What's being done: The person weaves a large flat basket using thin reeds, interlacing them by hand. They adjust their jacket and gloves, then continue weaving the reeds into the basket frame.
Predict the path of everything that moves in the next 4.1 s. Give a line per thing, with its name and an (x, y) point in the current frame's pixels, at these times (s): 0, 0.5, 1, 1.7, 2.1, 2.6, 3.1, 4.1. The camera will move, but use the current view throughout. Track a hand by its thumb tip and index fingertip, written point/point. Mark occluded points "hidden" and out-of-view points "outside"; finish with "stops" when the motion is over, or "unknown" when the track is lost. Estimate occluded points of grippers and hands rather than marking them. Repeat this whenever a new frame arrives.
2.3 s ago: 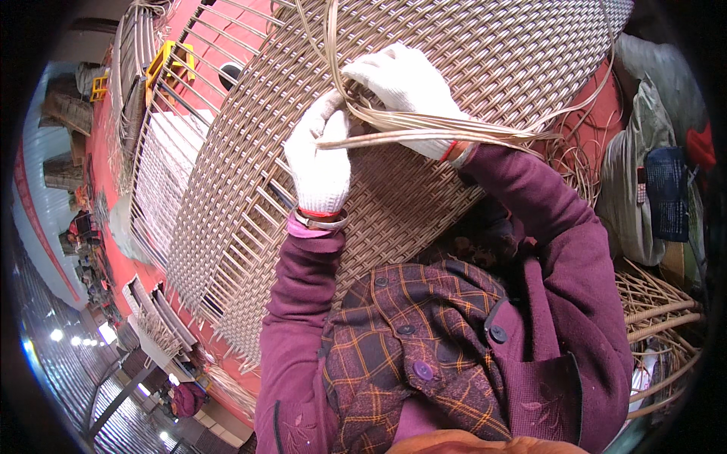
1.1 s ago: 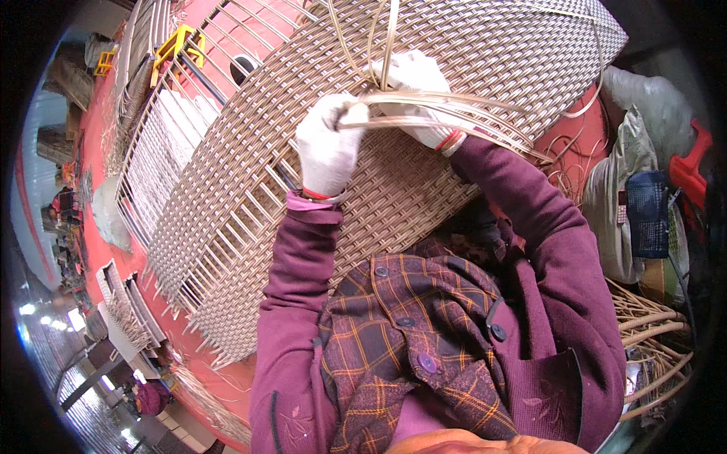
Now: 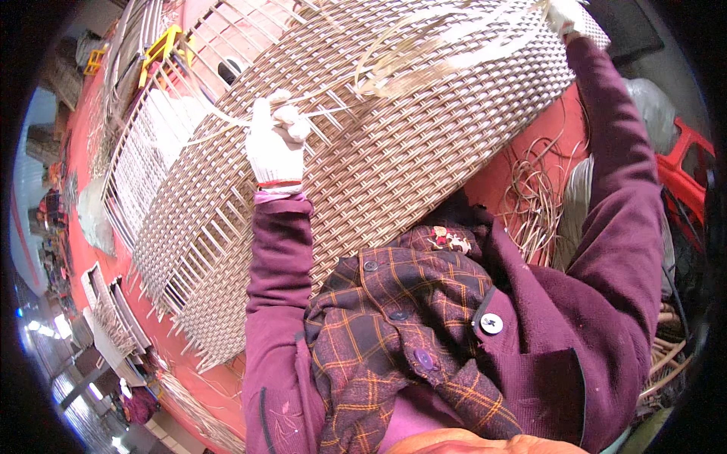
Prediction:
bundle of tan reeds: (449, 57) (396, 112) (340, 148) stops
pair of thin reeds: (284, 104) (298, 98) (313, 102) (308, 103) (310, 110) (301, 130) (285, 151) (206, 223)
left hand: (253, 102)/(282, 96) (263, 99)/(283, 92) (268, 96)/(287, 86) (290, 115)/(300, 100) (285, 126)/(293, 109) (284, 130)/(303, 122) (235, 157)/(250, 145) (168, 230)/(175, 219)
right hand: outside (442, 99)/(430, 91) (356, 110)/(352, 102) (332, 93)/(326, 89) (329, 90)/(329, 81) (322, 130)/(316, 126) (335, 148)/(325, 136) (436, 134)/(459, 133)

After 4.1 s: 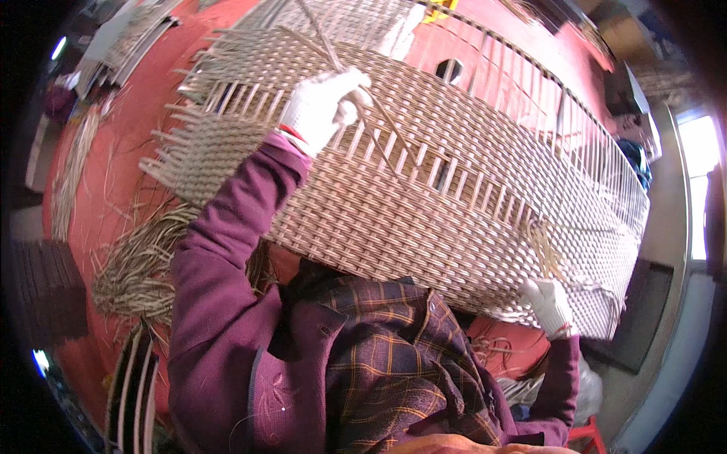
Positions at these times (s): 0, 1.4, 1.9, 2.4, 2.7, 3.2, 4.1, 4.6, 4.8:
bundle of tan reeds: (548, 255) (548, 255) (548, 255) (548, 255) (548, 255) (548, 255) (548, 255) (589, 262) (581, 259)
pair of thin reeds: (378, 125) (458, 206) (457, 215) (457, 222) (455, 229) (457, 214) (527, 213) (532, 218) (523, 225)
left hand: (355, 79)/(366, 85) (472, 182)/(469, 189) (447, 137)/(449, 144) (467, 171)/(475, 172) (466, 175)/(472, 166) (468, 196)/(475, 179) (526, 209)/(518, 216) stops
right hand: (525, 283)/(528, 295) (468, 206)/(456, 196) (468, 217)/(453, 213) (464, 219)/(446, 214) (461, 217)/(448, 207) (460, 215)/(453, 207) (541, 219)/(541, 208) (544, 237)/(545, 229) (522, 249)/(524, 248)

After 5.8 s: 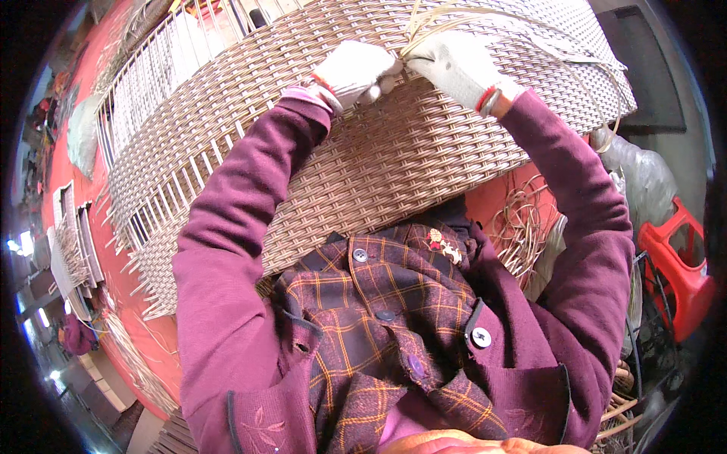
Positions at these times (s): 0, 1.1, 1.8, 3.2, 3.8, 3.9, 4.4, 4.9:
pair of thin reeds: (401, 59) (365, 76) (340, 67) (296, 101) (301, 107) (285, 112) (273, 123) (254, 126)
left hand: (395, 61)/(394, 79) (370, 82)/(363, 98) (314, 92)/(322, 97) (279, 116)/(291, 130) (303, 110)/(305, 120) (265, 102)/(280, 109) (260, 130)/(274, 133) (237, 128)/(251, 133)
right hand: (415, 64)/(413, 60) (374, 69)/(370, 70) (350, 77)/(346, 68) (313, 98)/(311, 90) (302, 97)/(293, 89) (287, 99)/(277, 87) (286, 123)/(299, 120) (259, 121)/(253, 109)

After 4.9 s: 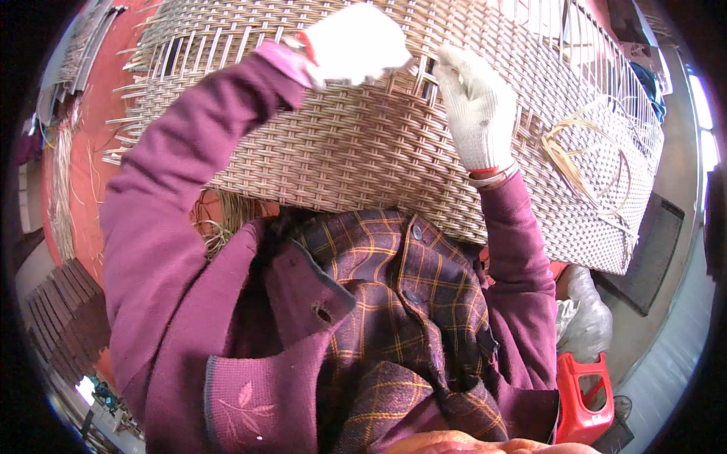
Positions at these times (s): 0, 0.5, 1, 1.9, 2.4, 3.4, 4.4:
pair of thin reeds: (420, 68) (390, 67) (386, 67) (349, 59) (294, 44) (271, 44) (274, 48)
left hand: (408, 55)/(406, 69) (377, 63)/(382, 68) (384, 54)/(389, 73) (335, 57)/(352, 57) (268, 47)/(271, 58) (252, 41)/(269, 28) (266, 58)/(269, 67)
right hand: (432, 71)/(434, 56) (406, 73)/(417, 83) (390, 69)/(396, 74) (351, 63)/(366, 70) (309, 50)/(312, 51) (282, 33)/(279, 27) (277, 48)/(291, 52)

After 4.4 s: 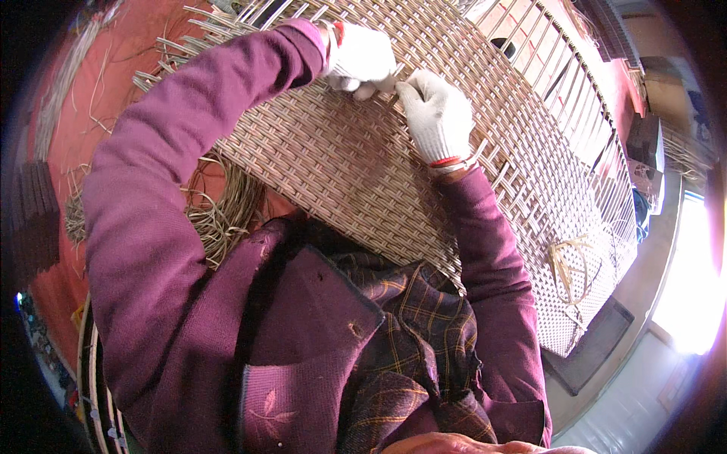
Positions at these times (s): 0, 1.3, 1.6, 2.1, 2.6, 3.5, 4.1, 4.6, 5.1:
pair of thin reeds: (395, 79) (373, 60) (331, 30) (333, 34) (331, 35) (292, 18) (275, 18) outside outside
left hand: (382, 83)/(375, 91) (347, 68)/(338, 62) (315, 33)/(304, 35) (316, 31)/(311, 29) (319, 44)/(306, 47) (295, 23)/(291, 20) (251, 4)/(249, 2) outside (268, 9)/(272, 7)
right hand: (403, 85)/(410, 94) (376, 66)/(380, 68) (343, 37)/(334, 30) (341, 40)/(349, 46) (343, 40)/(342, 35) (303, 28)/(305, 31) (328, 28)/(324, 13) outside/(293, 1) (274, 12)/(277, 20)

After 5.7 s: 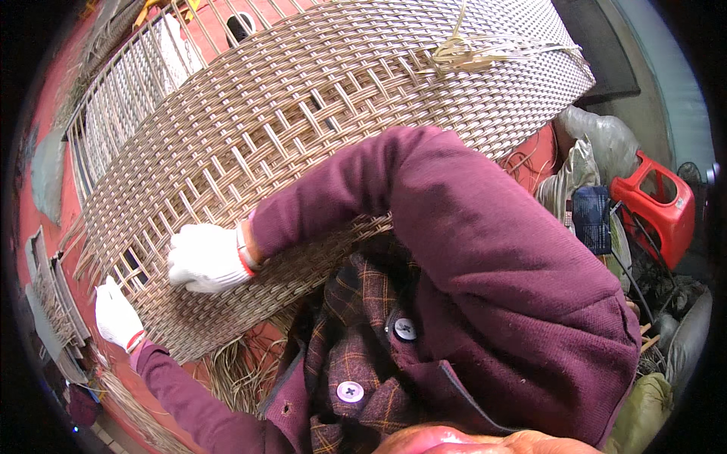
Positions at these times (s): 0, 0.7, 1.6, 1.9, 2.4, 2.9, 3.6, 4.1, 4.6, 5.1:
bundle of tan reeds: (477, 53) (476, 52) (478, 59) (472, 62) (466, 69) (460, 61) (463, 53) (479, 59) (466, 57) (459, 39)
pair of thin reeds: (153, 284) (247, 172) (240, 153) stops
left hand: (109, 283)/(109, 288) (122, 283)/(123, 290) (150, 202)/(147, 192) (409, 81)/(407, 73) (416, 76)/(411, 71) (417, 67)/(404, 68) (412, 61)/(405, 61) (410, 60)/(406, 56) (368, 92)/(362, 75) (126, 294)/(121, 282)
right hand: (192, 288)/(185, 281) (455, 77)/(443, 62) (480, 60)/(463, 41) (470, 66)/(454, 44) (453, 51)/(438, 36) (442, 35)/(434, 32) (428, 7)/(429, 7) (474, 71)/(472, 58) (485, 67)/(483, 58) (480, 40)/(477, 31)

